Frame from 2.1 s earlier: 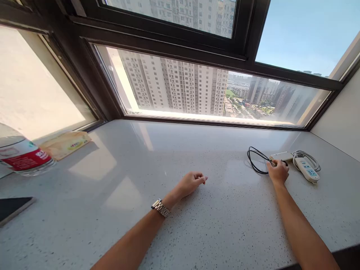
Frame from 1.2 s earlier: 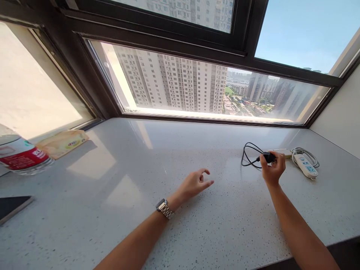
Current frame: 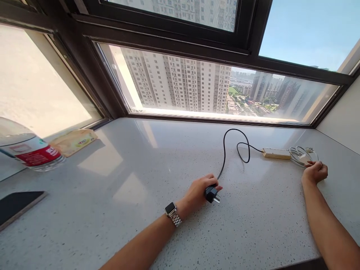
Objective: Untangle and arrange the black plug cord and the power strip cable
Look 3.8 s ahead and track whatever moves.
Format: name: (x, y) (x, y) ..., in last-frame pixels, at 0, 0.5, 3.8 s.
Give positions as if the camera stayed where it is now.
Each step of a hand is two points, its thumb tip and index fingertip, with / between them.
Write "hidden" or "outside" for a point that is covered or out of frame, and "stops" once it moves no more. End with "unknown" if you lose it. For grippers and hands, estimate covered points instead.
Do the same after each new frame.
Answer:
beige power strip with black cord and plug: (241, 143) (230, 144) (185, 174)
white power strip with grey cable: (307, 159) (286, 164) (223, 167)
left hand: (221, 187)/(216, 192) (212, 173)/(210, 187) unknown
right hand: (318, 163)/(313, 162) (252, 164)/(249, 161) (278, 166)/(280, 171)

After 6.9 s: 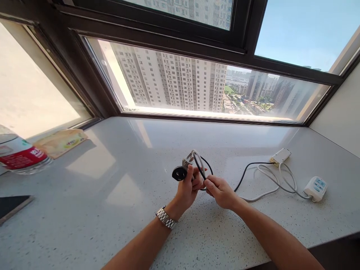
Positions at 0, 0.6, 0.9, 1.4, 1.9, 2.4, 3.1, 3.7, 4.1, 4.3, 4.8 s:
beige power strip with black cord and plug: (209, 167) (210, 167) (208, 169) (194, 177) (187, 169) (217, 181) (219, 177) (216, 175) (216, 172) (217, 170) (214, 177)
white power strip with grey cable: (263, 194) (264, 195) (264, 195) (254, 183) (249, 175) (248, 189) stops
left hand: (190, 165)/(204, 173) (196, 164)/(200, 170) (190, 160)/(191, 172) (161, 150)/(160, 166) (160, 156)/(160, 172) (200, 178)/(195, 195) (207, 177)/(202, 168) (205, 181)/(203, 156) (211, 181)/(204, 166) (206, 175)/(206, 168) (202, 171)/(212, 182)
right hand: (205, 181)/(207, 191) (200, 190)/(203, 197) (197, 194)/(201, 198) (218, 184)/(230, 187) (229, 171)/(229, 174) (213, 183)/(212, 169) (227, 159)/(223, 173) (210, 188)/(217, 175) (213, 177)/(218, 174) (218, 170)/(224, 173) (215, 179)/(219, 179)

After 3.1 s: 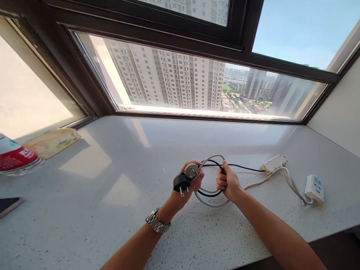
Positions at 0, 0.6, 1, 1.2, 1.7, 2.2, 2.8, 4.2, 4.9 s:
beige power strip with black cord and plug: (217, 176) (213, 173) (213, 171) (214, 169) (211, 176) (210, 179) (185, 165) (207, 181) (216, 168)
white power strip with grey cable: (247, 187) (246, 186) (246, 186) (247, 184) (247, 186) (247, 185) (246, 168) (244, 160) (245, 154)
left hand: (204, 176)/(199, 167) (202, 180)/(200, 155) (208, 180)/(201, 165) (203, 174)/(204, 167) (199, 170)/(209, 181) (207, 176)/(203, 171) (160, 158)/(130, 150) (203, 193)/(189, 166) (167, 158)/(152, 153)
right hand: (224, 157)/(221, 172) (207, 186)/(214, 174) (210, 176)/(216, 173) (216, 169)/(221, 172) (212, 178)/(216, 178) (210, 179)/(212, 176) (221, 175)/(222, 159) (189, 197)/(194, 175) (223, 165)/(226, 173)

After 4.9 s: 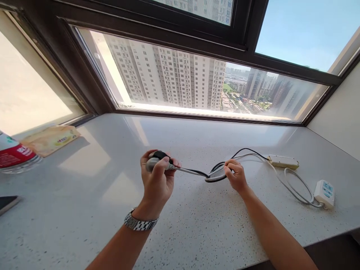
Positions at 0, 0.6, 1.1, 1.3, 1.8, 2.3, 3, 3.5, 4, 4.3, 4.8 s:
beige power strip with black cord and plug: (218, 169) (212, 165) (217, 161) (218, 161) (220, 163) (204, 153) (196, 150) (201, 150) (204, 156) (188, 153) (158, 148)
white power strip with grey cable: (247, 155) (245, 154) (247, 153) (246, 153) (248, 153) (236, 156) (235, 150) (234, 144) (222, 144) (199, 148) (180, 134)
left hand: (170, 157)/(154, 152) (171, 155)/(169, 161) (184, 162)/(181, 165) (182, 165)/(178, 163) (145, 152)/(140, 157) (134, 147)/(121, 154) (140, 154)/(115, 155) unknown
right hand: (225, 165)/(228, 174) (187, 202)/(181, 187) (202, 177)/(198, 170) (213, 166)/(218, 170) (221, 164)/(224, 164) (255, 171)/(261, 162) (276, 159)/(282, 158) (256, 139)/(264, 143) (227, 137)/(230, 135) (183, 128)/(182, 127) (227, 151)/(227, 156)

